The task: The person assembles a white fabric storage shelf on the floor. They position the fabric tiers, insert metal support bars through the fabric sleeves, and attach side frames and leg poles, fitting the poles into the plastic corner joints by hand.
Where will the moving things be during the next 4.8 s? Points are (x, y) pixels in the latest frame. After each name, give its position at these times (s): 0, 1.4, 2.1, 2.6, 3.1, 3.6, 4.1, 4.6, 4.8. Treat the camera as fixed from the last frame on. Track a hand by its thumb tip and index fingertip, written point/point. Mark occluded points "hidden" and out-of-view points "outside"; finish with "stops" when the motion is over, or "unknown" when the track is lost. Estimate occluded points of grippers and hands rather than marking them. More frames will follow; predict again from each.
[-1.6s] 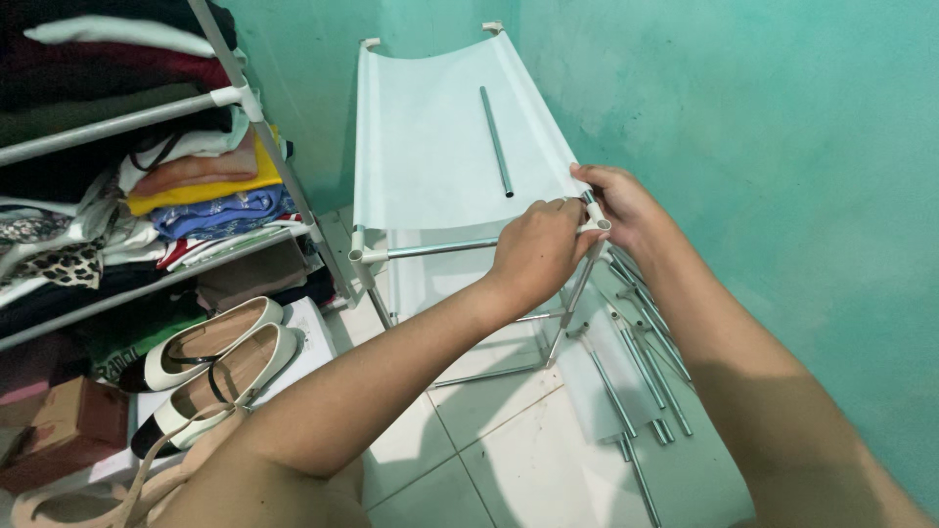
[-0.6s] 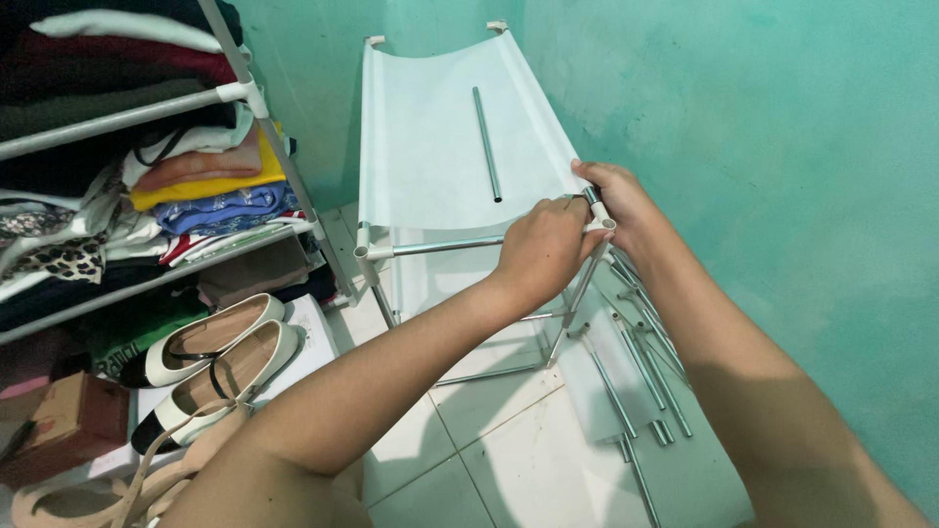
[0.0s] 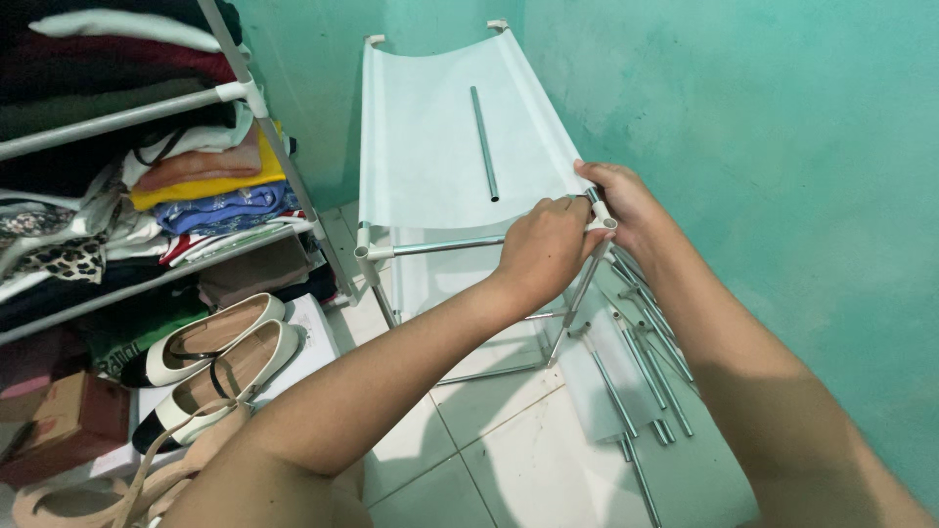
left hand: (606, 236)/(585, 221) (604, 222)/(578, 211) (529, 231)/(510, 238) (535, 234)/(513, 243) (488, 179)/(487, 160) (371, 164)/(383, 172) (386, 181)/(386, 180) (386, 185)/(388, 187) (397, 190)/(394, 187)
right hand: (579, 162)/(576, 177) (582, 171)/(578, 190) (608, 136)/(587, 149) (585, 146)/(562, 167) (591, 154)/(576, 159) (593, 152)/(574, 156) (571, 165)/(577, 153) (514, 205)/(462, 197) (517, 208)/(486, 205)

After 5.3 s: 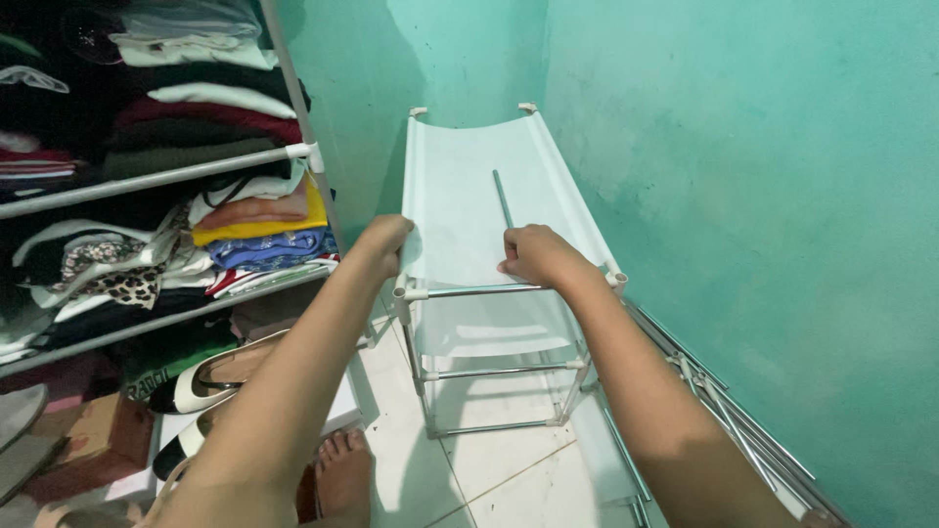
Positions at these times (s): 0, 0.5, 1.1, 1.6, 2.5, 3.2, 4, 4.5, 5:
white fabric shelf with metal frame: (493, 264) (492, 262) (550, 193) (541, 172) (572, 256) (638, 314) (570, 263) (524, 268) (521, 248)
short metal rod: (508, 217) (548, 157) (791, 113) outside outside outside (640, 146) (493, 177) (580, 209)
left hand: (417, 219)/(422, 226) (412, 218)/(410, 226) (449, 170)/(439, 173) (389, 153)/(365, 155) (380, 168)/(357, 164) (350, 205)/(347, 232) (452, 148)/(445, 152) (444, 177)/(454, 187) (441, 224)/(446, 239)
right hand: (504, 270)/(516, 261) (547, 210)/(559, 176) (731, 169)/(727, 195) (895, 136)/(875, 125) outside/(927, 183) outside (580, 176)/(566, 166) (462, 234)/(443, 235) (524, 215)/(505, 259)

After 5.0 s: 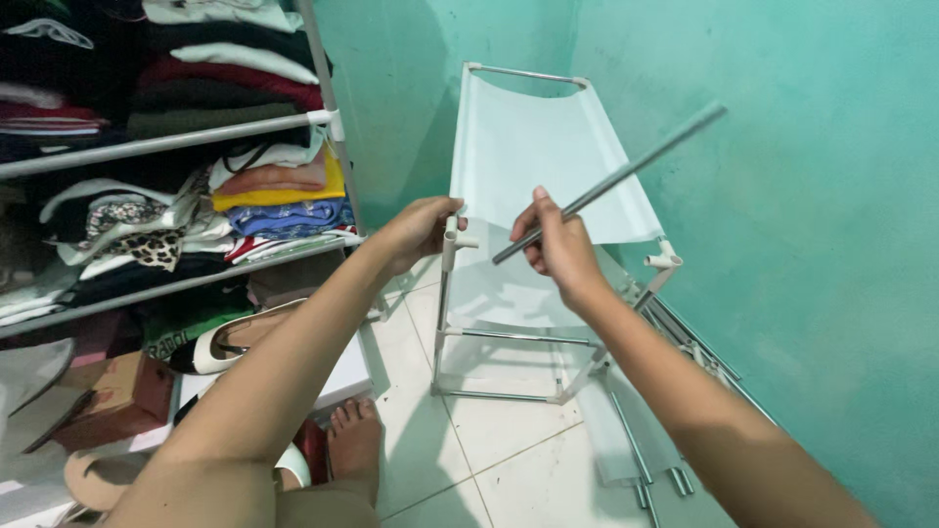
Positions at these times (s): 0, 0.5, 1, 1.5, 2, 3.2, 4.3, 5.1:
white fabric shelf with metal frame: (537, 229) (512, 231) (514, 229) (511, 230) (512, 230) (517, 230) (515, 230) (506, 231)
short metal rod: (607, 185) (570, 254) (556, 262) (550, 264) (553, 262) (548, 260) (535, 261) (520, 258)
left hand: (457, 200)/(461, 216) (422, 219)/(421, 236) (432, 212)/(437, 221) (430, 212)/(434, 222) (431, 210)/(434, 220) (432, 209)/(435, 220) (430, 196)/(406, 168) (593, 262)/(585, 265)
right hand: (543, 194)/(520, 238) (496, 248)/(491, 251) (490, 253)/(484, 255) (487, 255)/(481, 256) (488, 260)/(478, 255) (477, 260)/(469, 254) (479, 343)/(466, 340) (624, 239)/(610, 253)

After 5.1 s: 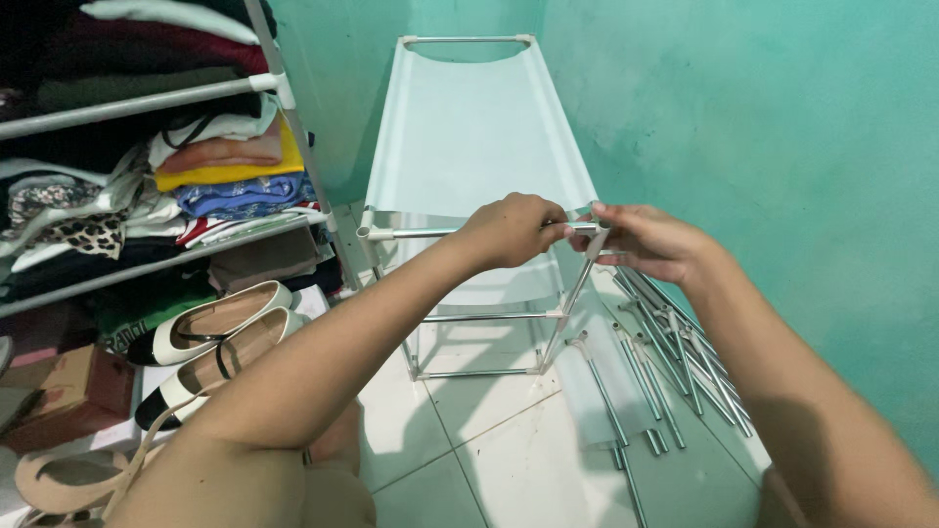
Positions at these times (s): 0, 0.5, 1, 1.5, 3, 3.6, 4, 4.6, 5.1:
left hand: (567, 231)/(560, 235) (564, 236)/(552, 241) (565, 239)/(553, 241) (588, 244)/(580, 219) (584, 248)/(572, 234) (589, 249)/(570, 229) (595, 247)/(577, 233) (584, 238)/(568, 231) (557, 225)/(543, 241)
right hand: (599, 206)/(585, 222) (596, 227)/(581, 226) (603, 199)/(586, 216) (590, 193)/(584, 201) (585, 185)/(580, 194) (586, 183)/(583, 193) (581, 180)/(581, 191) (580, 200)/(577, 211) (585, 224)/(569, 231)

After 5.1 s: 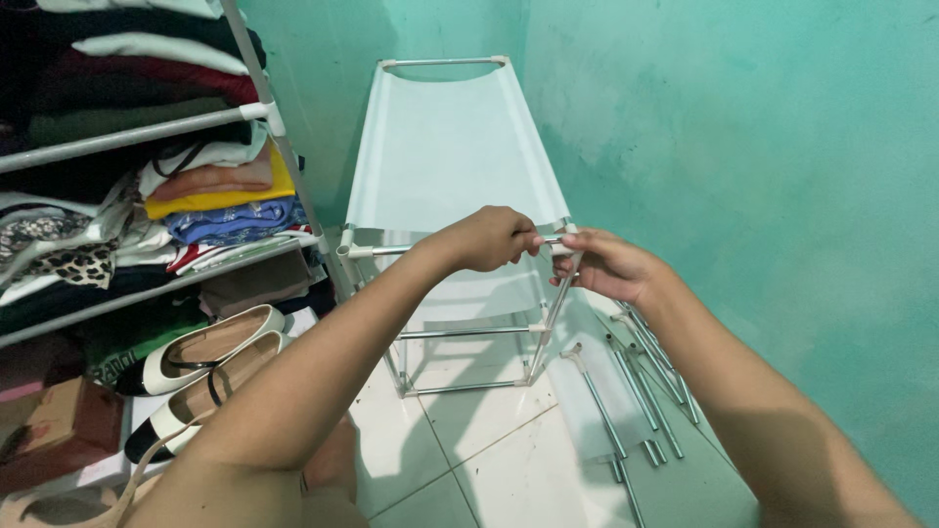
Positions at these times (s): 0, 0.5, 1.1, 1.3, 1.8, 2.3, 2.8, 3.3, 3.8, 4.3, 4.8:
white fabric shelf with metal frame: (455, 220) (455, 219) (457, 219) (458, 220) (459, 220) (469, 220) stops
short metal rod: (467, 245) (468, 245) (467, 250) (468, 250) (469, 247) (486, 249) stops
left hand: (541, 239)/(529, 255) (539, 241)/(528, 255) (537, 247)/(523, 261) (537, 248)/(522, 262) (538, 243)/(522, 258) (345, 164)/(340, 166) (351, 172)/(369, 172) (346, 176)/(369, 176) (347, 173)/(363, 172) stops
right hand: (568, 237)/(553, 244) (574, 234)/(565, 252) (576, 228)/(578, 246) (575, 228)/(579, 246) (573, 226)/(577, 244) (623, 173)/(587, 192) (638, 153)/(601, 156) (623, 153)/(589, 158) (618, 155)/(585, 162) (643, 144)/(608, 149) (638, 141)/(606, 151)

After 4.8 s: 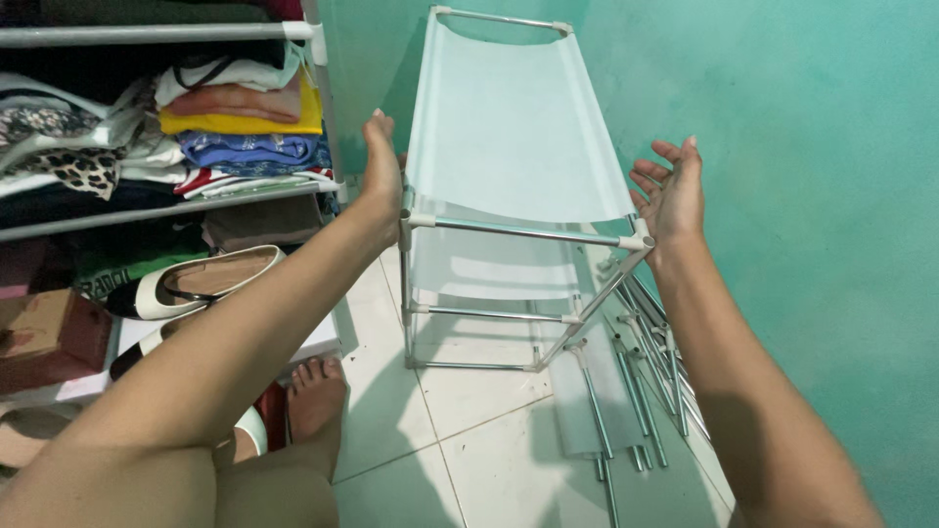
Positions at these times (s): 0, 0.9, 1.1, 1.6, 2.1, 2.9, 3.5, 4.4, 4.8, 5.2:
short metal rod: (527, 232) (527, 232) (512, 227) (511, 229) (509, 230) (510, 229) (510, 229) (510, 227) (510, 223) (508, 216)
left hand: (379, 116)/(393, 123) (591, 226)/(582, 214) (633, 254)/(600, 245) (624, 256)/(587, 257) (620, 256)/(587, 250) (623, 255)/(589, 254) (623, 254)/(593, 241) (621, 249)/(589, 241) (620, 240)/(590, 234) (617, 234)/(589, 227)
right hand: (693, 142)/(654, 147) (613, 187)/(612, 201) (611, 187)/(624, 207) (607, 173)/(608, 193) (599, 173)/(589, 190) (602, 173)/(594, 191) (603, 172)/(592, 189) (602, 177)/(597, 192) stops

